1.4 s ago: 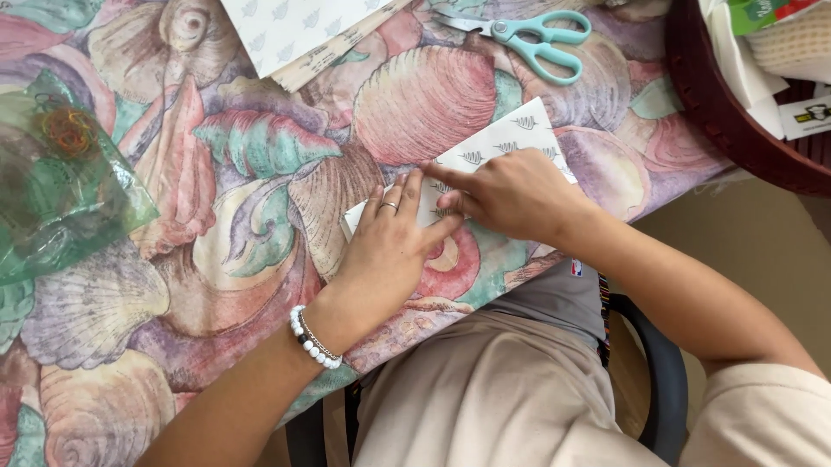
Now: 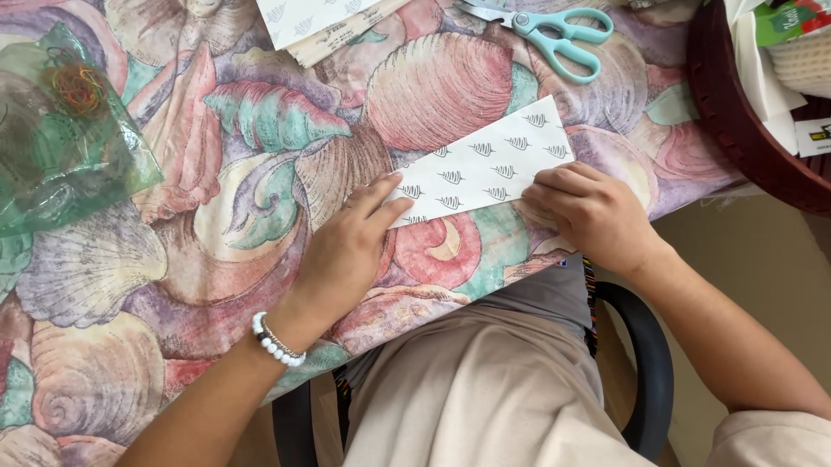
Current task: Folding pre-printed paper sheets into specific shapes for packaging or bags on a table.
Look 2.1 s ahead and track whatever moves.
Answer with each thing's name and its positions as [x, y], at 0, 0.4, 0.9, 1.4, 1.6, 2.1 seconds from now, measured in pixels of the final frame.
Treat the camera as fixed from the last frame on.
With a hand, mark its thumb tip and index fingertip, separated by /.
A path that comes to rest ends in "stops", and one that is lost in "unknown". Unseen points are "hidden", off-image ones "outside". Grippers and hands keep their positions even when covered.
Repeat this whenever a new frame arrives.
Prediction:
folded white leaf-print paper sheet: [473, 170] [477, 172] [468, 173] [469, 174] [469, 173] [466, 187]
left hand: [379, 226]/[408, 208] [391, 222]/[418, 200] [369, 241]/[383, 191] [412, 244]/[384, 178] [414, 243]/[386, 188] [411, 252]/[385, 191]
right hand: [545, 193]/[527, 193] [439, 207]/[421, 172] [518, 138]/[517, 127] outside outside outside

